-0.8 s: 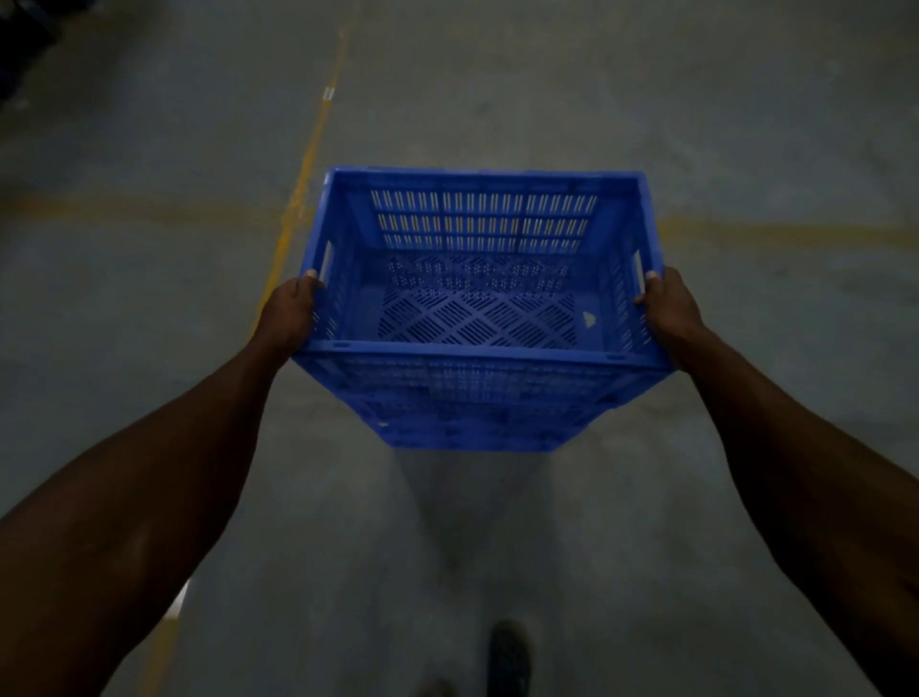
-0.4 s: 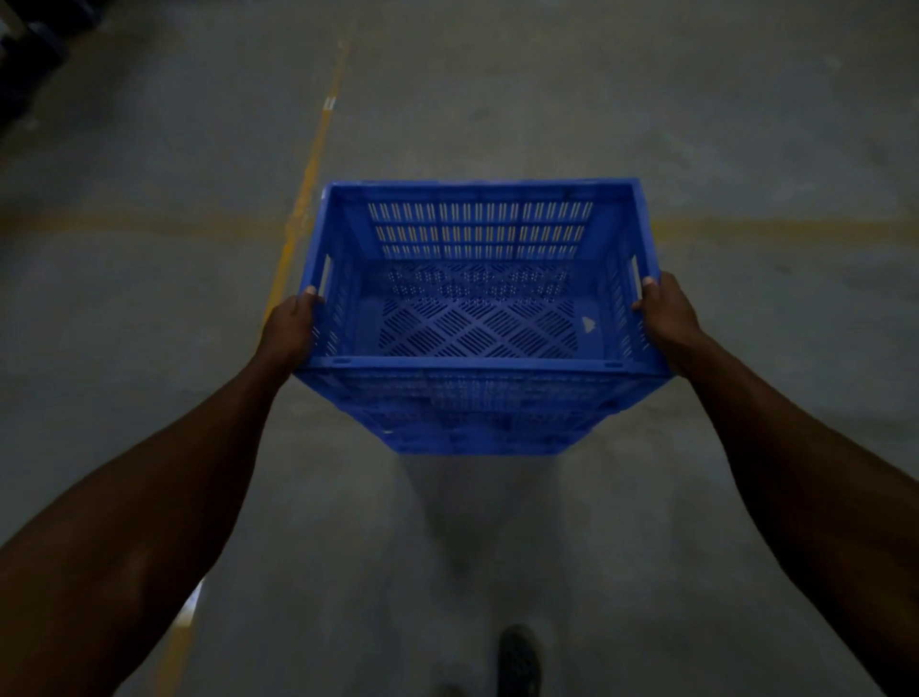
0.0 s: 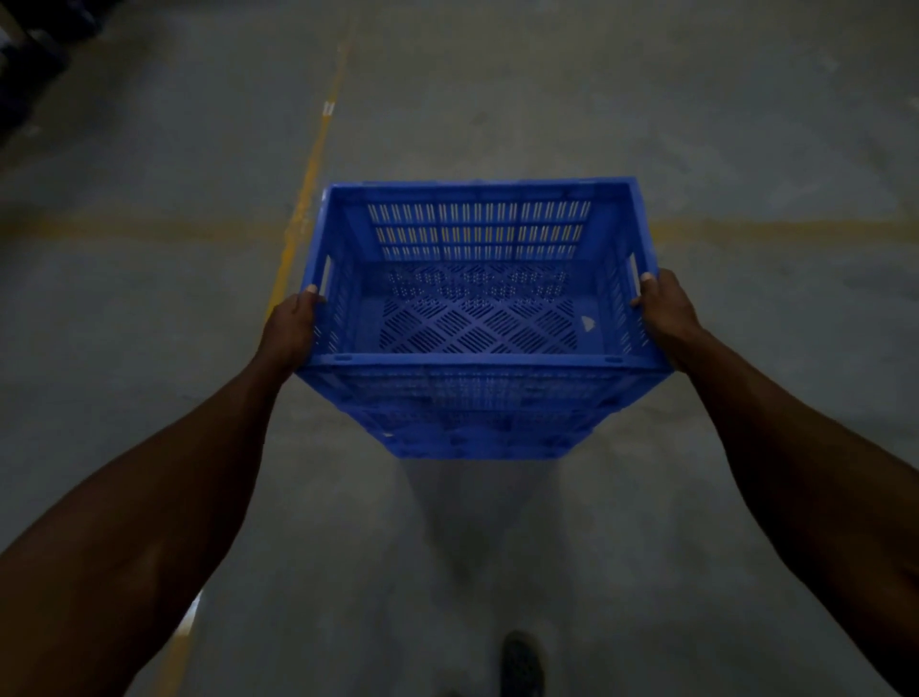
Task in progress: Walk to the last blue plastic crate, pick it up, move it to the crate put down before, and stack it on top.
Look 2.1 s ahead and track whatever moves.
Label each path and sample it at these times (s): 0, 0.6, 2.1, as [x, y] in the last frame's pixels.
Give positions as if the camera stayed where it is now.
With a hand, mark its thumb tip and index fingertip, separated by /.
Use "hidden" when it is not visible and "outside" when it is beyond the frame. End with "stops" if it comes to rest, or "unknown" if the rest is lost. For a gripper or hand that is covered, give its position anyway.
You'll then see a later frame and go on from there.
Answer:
left hand: [312, 286]/[327, 307] [295, 377]/[323, 364] [366, 423]/[365, 416]
right hand: [649, 274]/[643, 281] [667, 386]/[653, 372] [583, 441]/[586, 427]

